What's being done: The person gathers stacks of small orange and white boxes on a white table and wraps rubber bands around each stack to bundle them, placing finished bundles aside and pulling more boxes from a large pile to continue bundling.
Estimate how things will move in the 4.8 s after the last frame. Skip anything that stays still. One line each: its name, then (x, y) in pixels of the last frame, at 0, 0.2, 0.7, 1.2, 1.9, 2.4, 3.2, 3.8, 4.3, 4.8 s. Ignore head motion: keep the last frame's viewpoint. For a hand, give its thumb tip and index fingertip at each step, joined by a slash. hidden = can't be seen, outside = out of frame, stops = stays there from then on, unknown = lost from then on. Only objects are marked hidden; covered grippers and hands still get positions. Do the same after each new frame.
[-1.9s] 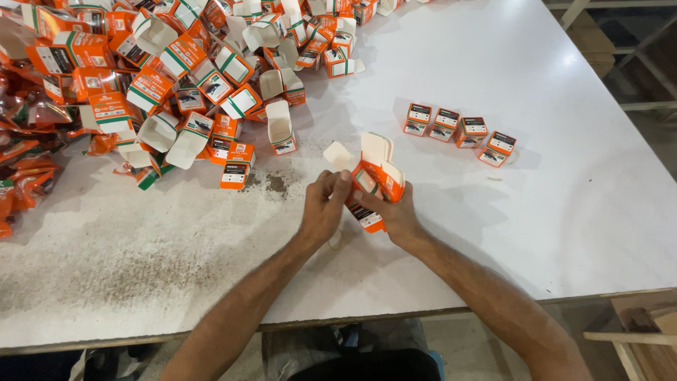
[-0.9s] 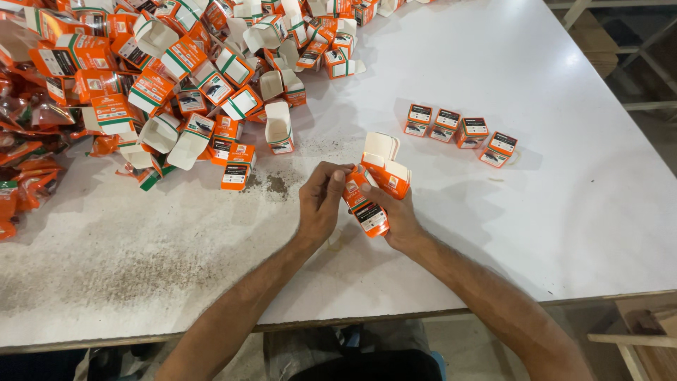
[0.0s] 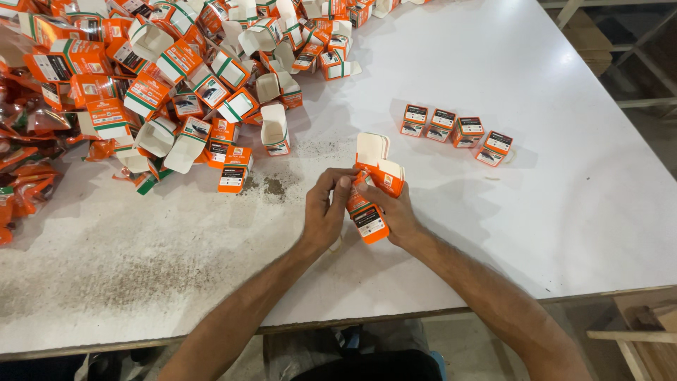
thin stack of flat orange cartons: (381, 176) (377, 178) (369, 179) (373, 194) (383, 175) (378, 178) (383, 174) (372, 195) (385, 174) (379, 177)
orange and white carton: hidden hidden hidden hidden (362, 192) (357, 180) (365, 176) (258, 84) stops
left hand: (345, 181)/(356, 177) (349, 182)/(352, 191) (359, 184)/(357, 170) (351, 199)/(359, 162) (347, 179)/(338, 160) (339, 177)/(335, 157) (348, 174)/(339, 174) (348, 193)/(352, 181) (352, 179)/(344, 156) (339, 174)/(342, 186)
right hand: (362, 184)/(357, 175) (358, 184)/(355, 181) (347, 202)/(367, 152) (362, 187)/(348, 182) (360, 190)/(358, 168) (350, 204)/(353, 172) (356, 195)/(371, 158) (359, 189)/(346, 189) (362, 188)/(359, 161) (351, 196)/(357, 168)

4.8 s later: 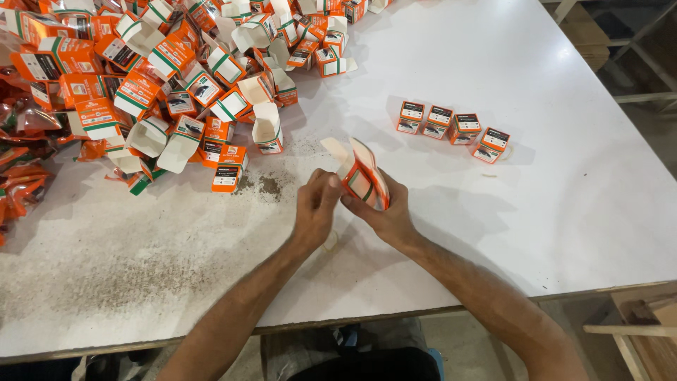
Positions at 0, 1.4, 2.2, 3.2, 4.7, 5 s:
thin stack of flat orange cartons: (372, 177) (370, 178) (377, 172) (381, 173) (374, 184) (367, 191)
orange and white carton: (355, 180) (117, 44) (117, 44) (117, 44) hidden hidden
orange and white carton: hidden hidden (346, 191) (356, 198) (98, 229) (98, 229)
left hand: (332, 175)/(336, 186) (311, 160)/(291, 131) (337, 181)/(329, 161) (338, 179)/(341, 178) (336, 173)/(343, 193) (333, 181)/(320, 151)
right hand: (345, 197)/(351, 168) (355, 181)/(346, 170) (351, 190)/(351, 168) (357, 185)/(355, 167) (346, 197)/(348, 171) (341, 208)/(345, 167)

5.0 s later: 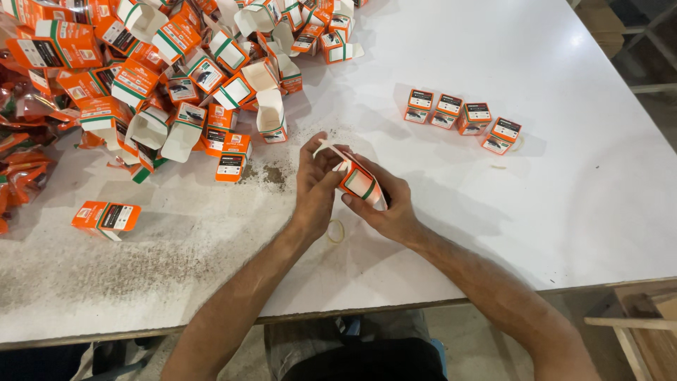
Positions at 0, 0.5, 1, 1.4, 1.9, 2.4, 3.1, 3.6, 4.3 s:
thin stack of flat orange cartons: (374, 182) (371, 184) (380, 166) (381, 167) (376, 169) hidden hidden hidden hidden
orange and white carton: (357, 180) (352, 187) (357, 199) (365, 200) (174, 30) stops
orange and white carton: hidden hidden hidden hidden hidden (366, 186) (360, 187) (365, 194) (231, 88)
left hand: (340, 172)/(327, 140) (346, 168)/(339, 157) (348, 178)/(350, 170) (342, 174)/(352, 177) (313, 146)/(298, 116) (341, 168)/(335, 162) (345, 179)/(333, 151) (346, 172)/(353, 171) (205, 118)/(160, 92)
right hand: (348, 199)/(353, 157) (345, 205)/(349, 160) (362, 182)/(355, 167) (367, 175)/(355, 162) (363, 175)/(358, 143) (373, 174)/(348, 173) (346, 200)/(357, 152) (367, 178)/(361, 154) (316, 188)/(334, 132)

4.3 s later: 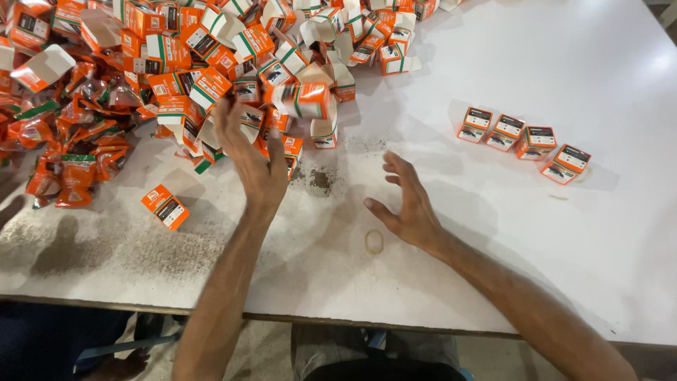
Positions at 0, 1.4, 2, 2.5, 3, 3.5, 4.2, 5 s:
small orange and white box: hidden (400, 149) (407, 195) (409, 222) (410, 215) (401, 212) (406, 209) (409, 217)
left hand: (273, 126)/(240, 101) (314, 137)/(314, 111) (388, 130)/(412, 103) (394, 227)/(407, 219) (407, 216)/(409, 207) (400, 206)/(399, 203) (400, 205)/(403, 185) (395, 245)/(399, 230)
right hand: (364, 199)/(387, 147) (394, 167)/(404, 127) (400, 217)/(411, 179) (400, 241)/(407, 211) (399, 238)/(406, 203) (404, 236)/(418, 199) (407, 236)/(411, 204) (400, 245)/(415, 193)

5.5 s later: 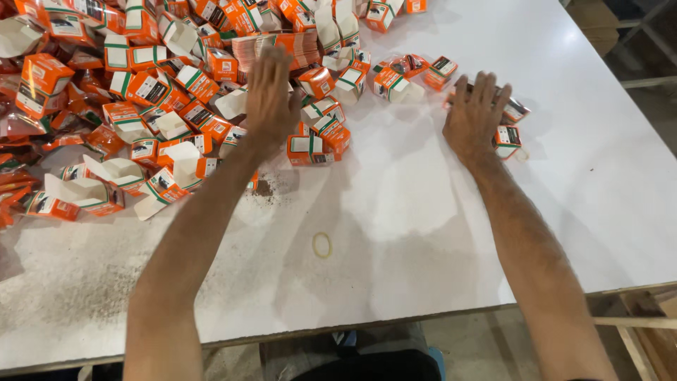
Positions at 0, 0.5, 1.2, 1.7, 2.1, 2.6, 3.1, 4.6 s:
small orange and white box: (457, 101) (499, 80) stops
closed orange box with black label: (439, 73) (459, 53) stops
closed orange box with black label: (512, 110) (562, 103) stops
thick stack of flat orange cartons: (280, 51) (263, 18) (381, 187) (381, 187) (413, 163) (431, 157) (370, 178) (358, 181)
small stack of flat orange cartons: hidden hidden hidden hidden (369, 177) (366, 184) (239, 125) (509, 181)
left hand: (307, 77)/(301, 33) outside (385, 213)/(362, 164) (364, 214)/(354, 167) (355, 212)/(358, 172) (355, 205)/(353, 173) (246, 144)/(229, 135) (344, 171)/(338, 146)
right hand: (445, 99)/(464, 63) (376, 150)/(394, 111) (380, 178)/(378, 160) (377, 193)/(372, 169) (384, 179)/(412, 134) (418, 156)/(416, 143) (361, 206)/(378, 154) (373, 176)/(332, 174)

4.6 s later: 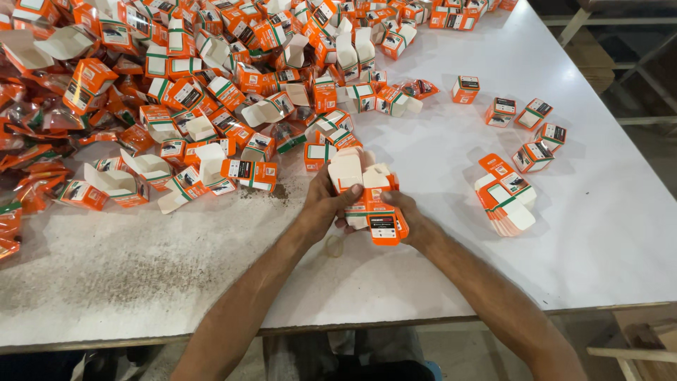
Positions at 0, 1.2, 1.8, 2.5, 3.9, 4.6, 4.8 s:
thick stack of flat orange cartons: (370, 197) (369, 177) (387, 166) (381, 181) (396, 177) (382, 186) (382, 183)
left hand: (359, 187)/(354, 166) (392, 214)/(359, 166) (347, 160)/(334, 128) (354, 195)/(354, 188) (354, 181)/(357, 176) (353, 184)/(355, 159) (356, 189)/(353, 186)
right hand: (385, 193)/(347, 190) (350, 208)/(368, 171) (367, 197)/(368, 189) (388, 202)/(363, 184) (380, 201)/(371, 180) (375, 209)/(359, 187) (385, 201)/(361, 184)

